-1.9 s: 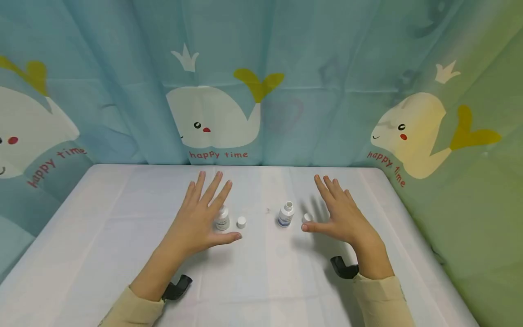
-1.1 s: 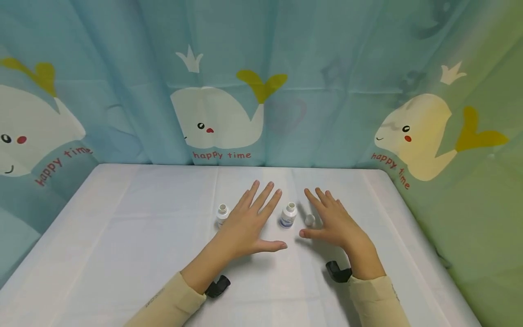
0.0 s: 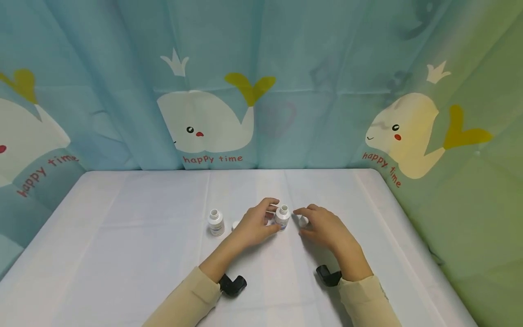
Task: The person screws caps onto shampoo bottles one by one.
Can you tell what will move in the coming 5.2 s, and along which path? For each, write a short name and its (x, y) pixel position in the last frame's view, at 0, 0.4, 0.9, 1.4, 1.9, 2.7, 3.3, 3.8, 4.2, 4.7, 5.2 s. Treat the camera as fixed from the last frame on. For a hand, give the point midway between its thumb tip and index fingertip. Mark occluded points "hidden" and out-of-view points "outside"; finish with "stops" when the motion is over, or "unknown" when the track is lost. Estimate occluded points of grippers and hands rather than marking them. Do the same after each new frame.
small white bottle with blue label: (282, 217) (282, 217) (282, 217) (271, 218) (267, 222) (264, 228) stops
small white bottle cap: (303, 221) (303, 221) (304, 214) (295, 211) (289, 213) (277, 217) (276, 219) stops
left hand: (280, 215) (283, 217) (284, 218) (274, 221) (270, 225) (270, 231) stops
right hand: (298, 224) (301, 225) (298, 216) (292, 213) (288, 215) (279, 219) (278, 222) (278, 224) stops

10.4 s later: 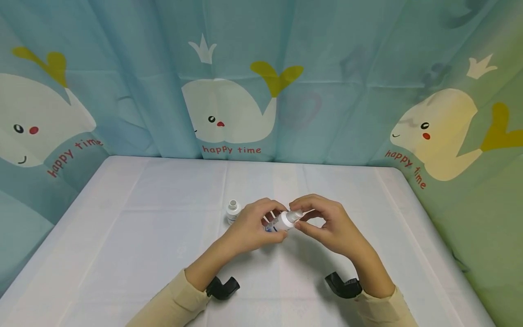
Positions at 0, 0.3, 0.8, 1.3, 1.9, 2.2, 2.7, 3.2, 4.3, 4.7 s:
small white bottle with blue label: (279, 223) (279, 224) (280, 225) (280, 225) (280, 225) (280, 225) (280, 225) (279, 224) (290, 203) (303, 196)
small white bottle cap: (295, 215) (295, 215) (296, 217) (296, 216) (296, 217) (295, 216) (296, 217) (296, 217) (297, 191) (309, 185)
left hand: (287, 225) (287, 226) (287, 227) (287, 227) (288, 227) (287, 227) (288, 226) (287, 226) (294, 204) (306, 195)
right hand: (294, 219) (294, 218) (292, 220) (294, 219) (293, 220) (293, 219) (292, 220) (291, 223) (299, 203) (309, 196)

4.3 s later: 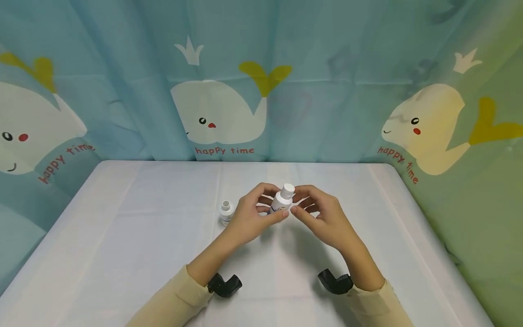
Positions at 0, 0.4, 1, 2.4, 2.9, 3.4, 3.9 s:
small white bottle with blue label: (281, 202) (295, 195) (307, 198) hidden (301, 202) stops
small white bottle cap: (288, 190) (300, 183) (310, 186) (305, 192) stops
left hand: (285, 203) (298, 194) (309, 194) (215, 178) (214, 191) (222, 196) (225, 201)
right hand: (290, 202) (300, 195) (311, 194) (266, 202) (253, 225) (246, 227) (243, 232)

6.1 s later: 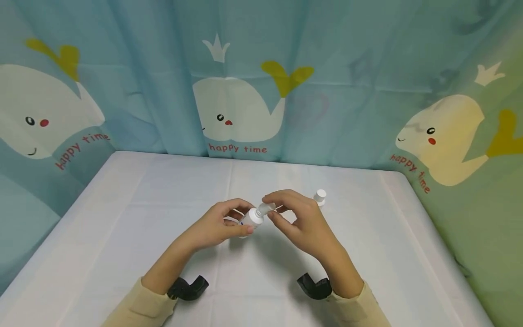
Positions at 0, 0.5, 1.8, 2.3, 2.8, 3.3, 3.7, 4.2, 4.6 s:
right hand: (267, 209) (265, 210) (261, 214) (260, 217) (264, 214) (261, 214) (263, 211) (265, 218) (263, 219)

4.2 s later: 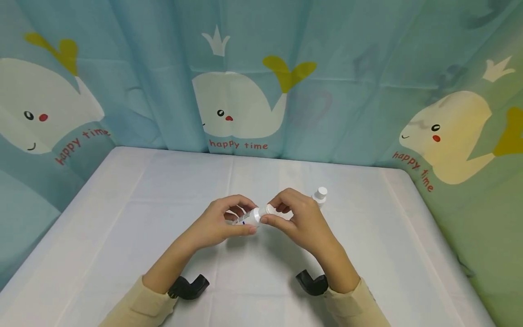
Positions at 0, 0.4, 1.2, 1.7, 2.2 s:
small white bottle with printed label: (249, 219) (250, 219) (251, 219) (253, 222) (255, 204)
small white bottle cap: (266, 211) (266, 212) (267, 211) (268, 213) (262, 188)
left hand: (255, 221) (256, 220) (256, 220) (258, 222) (257, 199)
right hand: (265, 216) (263, 217) (265, 214) (266, 215) (272, 195)

